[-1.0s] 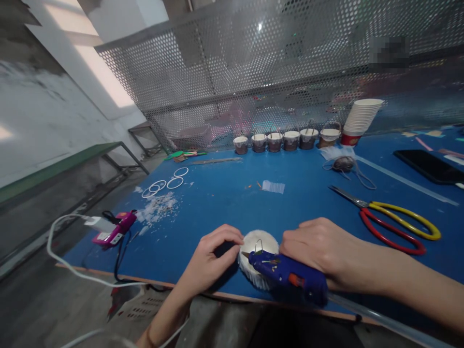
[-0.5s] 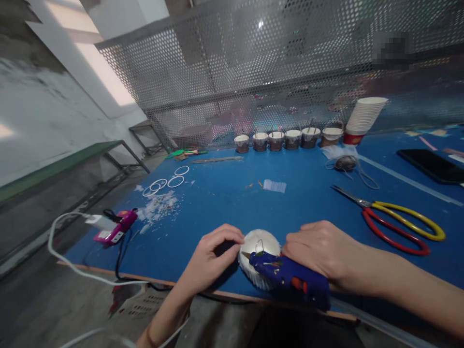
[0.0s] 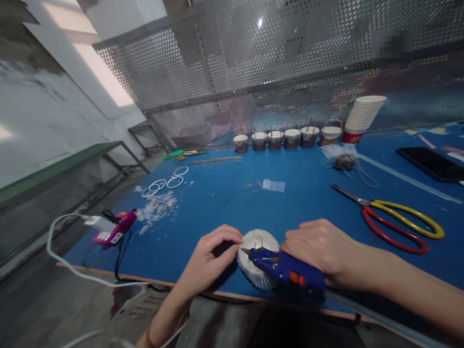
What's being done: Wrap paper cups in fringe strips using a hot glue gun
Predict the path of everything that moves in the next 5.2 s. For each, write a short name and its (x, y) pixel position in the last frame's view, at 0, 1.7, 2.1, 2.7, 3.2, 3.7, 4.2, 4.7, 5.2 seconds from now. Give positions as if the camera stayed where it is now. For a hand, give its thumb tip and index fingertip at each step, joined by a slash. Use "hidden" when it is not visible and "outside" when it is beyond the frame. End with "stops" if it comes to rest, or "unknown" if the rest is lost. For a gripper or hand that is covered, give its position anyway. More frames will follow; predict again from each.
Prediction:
blue hot glue gun: (288, 271) (325, 286) (310, 271) (290, 246) (292, 259) (289, 252) (290, 250) (287, 249) (288, 243)
paper cup wrapped in white fringe: (259, 257) (264, 263) (267, 265) (262, 260) (263, 264) (263, 262) stops
left hand: (239, 244)/(244, 248) (239, 261)/(248, 260) (239, 268)/(252, 264) (239, 271)/(251, 272) (245, 286)/(255, 285) (242, 288)/(255, 271) (248, 276)/(259, 275) (255, 284)/(263, 287) (251, 278)/(260, 265)
right hand: (288, 258)/(295, 266) (318, 275)/(316, 279) (303, 273)/(300, 271) (283, 256)/(280, 241) (284, 269)/(281, 255) (285, 263)/(280, 248) (285, 261)/(279, 247) (284, 262)/(277, 246) (283, 255)/(277, 243)

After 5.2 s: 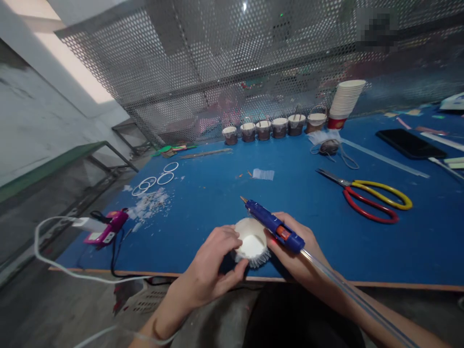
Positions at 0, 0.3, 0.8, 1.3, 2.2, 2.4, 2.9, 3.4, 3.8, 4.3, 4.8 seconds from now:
blue hot glue gun: (274, 226) (273, 227) (272, 226) (274, 222) (415, 287) (370, 283) (292, 261) (283, 250) (307, 264) (304, 293) (312, 297)
left hand: (241, 261)/(247, 247) (243, 261)/(250, 264) (247, 258)/(252, 268) (245, 272)/(247, 240) (266, 259)/(259, 250) (240, 259)/(247, 251) (254, 250)/(258, 248) (249, 253)/(247, 246) (244, 248)/(238, 243) (242, 252)/(239, 246) (246, 262)/(249, 249)
right hand: (271, 237)/(265, 227) (272, 239)/(264, 229) (270, 237)/(262, 229) (272, 234)/(266, 225) (359, 266)/(352, 263) (327, 281)/(319, 271) (267, 266)/(272, 253) (265, 254)/(268, 252) (280, 265)/(280, 263) (282, 297)/(286, 315) (293, 295)/(291, 317)

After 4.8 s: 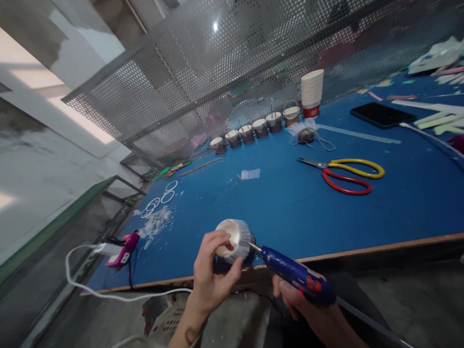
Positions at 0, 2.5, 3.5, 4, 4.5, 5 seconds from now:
blue hot glue gun: (297, 276) (291, 259) (309, 258) (315, 273) (309, 279) (292, 282)
paper cup wrapped in white fringe: (233, 240) (238, 236) (241, 233) (239, 233) (240, 225) (237, 225)
left hand: (235, 255)/(232, 241) (228, 226)/(225, 220) (229, 222)/(225, 216) (240, 253)/(245, 249) (232, 244)/(242, 236) (236, 247)/(243, 239)
right hand: (278, 276)/(281, 297) (266, 267)/(269, 281) (287, 263)/(282, 277) (297, 275)/(288, 283) (286, 281)/(285, 286) (272, 284)/(274, 285)

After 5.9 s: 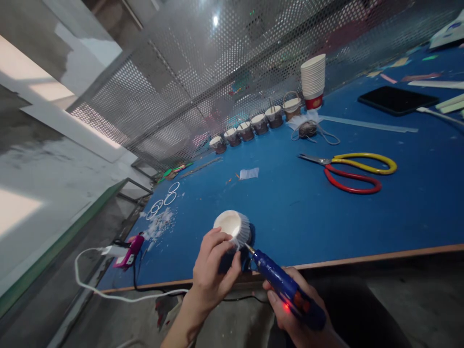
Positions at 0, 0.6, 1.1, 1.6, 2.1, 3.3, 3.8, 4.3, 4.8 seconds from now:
blue hot glue gun: (287, 288) (288, 289) (276, 294) (272, 287) (277, 298) (282, 293) (272, 283) (290, 300) (284, 291)
left hand: (233, 252)/(236, 249) (235, 251)/(239, 250) (227, 248)/(232, 249) (225, 247)/(230, 248) (226, 247)/(231, 246) (228, 248)/(233, 249) (228, 248)/(233, 248) (233, 253)/(241, 248) (233, 251)/(240, 245)
right hand: (270, 287)/(267, 288) (270, 289)/(269, 292) (267, 287)/(264, 285) (265, 281)/(266, 290) (267, 286)/(270, 299) (272, 294)/(282, 308) (267, 278)/(271, 290) (277, 304)/(289, 315) (271, 288)/(279, 300)

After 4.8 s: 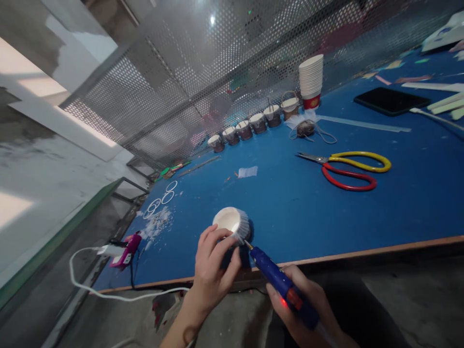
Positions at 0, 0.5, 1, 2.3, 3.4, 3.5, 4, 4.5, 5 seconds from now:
blue hot glue gun: (283, 286) (273, 276) (275, 278) (292, 286) (294, 290) (294, 290) (284, 282) (275, 280) (284, 280)
left hand: (233, 248)/(239, 242) (232, 245)/(237, 241) (232, 245)/(236, 241) (240, 236)/(239, 232) (242, 244)/(238, 234) (238, 246)/(238, 235) (233, 245)/(240, 241) (232, 244)/(235, 238) (232, 244)/(243, 237)
right hand: (270, 284)/(278, 295) (265, 272)/(274, 288) (267, 274)/(276, 289) (278, 287)/(292, 300) (280, 288)/(290, 301) (279, 288)/(290, 301) (271, 277)/(278, 289) (265, 276)/(272, 288) (271, 276)/(276, 287)

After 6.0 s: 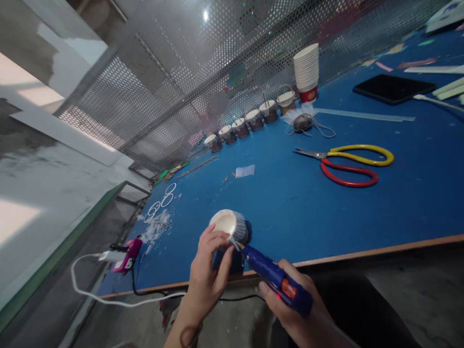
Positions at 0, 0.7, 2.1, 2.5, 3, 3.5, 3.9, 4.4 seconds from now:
blue hot glue gun: (278, 279) (276, 284) (274, 279) (277, 281) (288, 286) stops
left hand: (227, 249)/(231, 245) (229, 250)/(230, 244) (228, 247)/(230, 243) (229, 247)/(230, 243) (232, 242)/(232, 241) (233, 238)/(231, 238) (232, 240)/(231, 235) (233, 243)/(230, 234)
right hand: (264, 280)/(270, 291) (263, 278)/(270, 291) (264, 274)/(273, 292) (267, 278)/(275, 292) (275, 281)/(280, 294) (274, 282)/(283, 299) (275, 283)/(282, 297) (278, 283)/(284, 297)

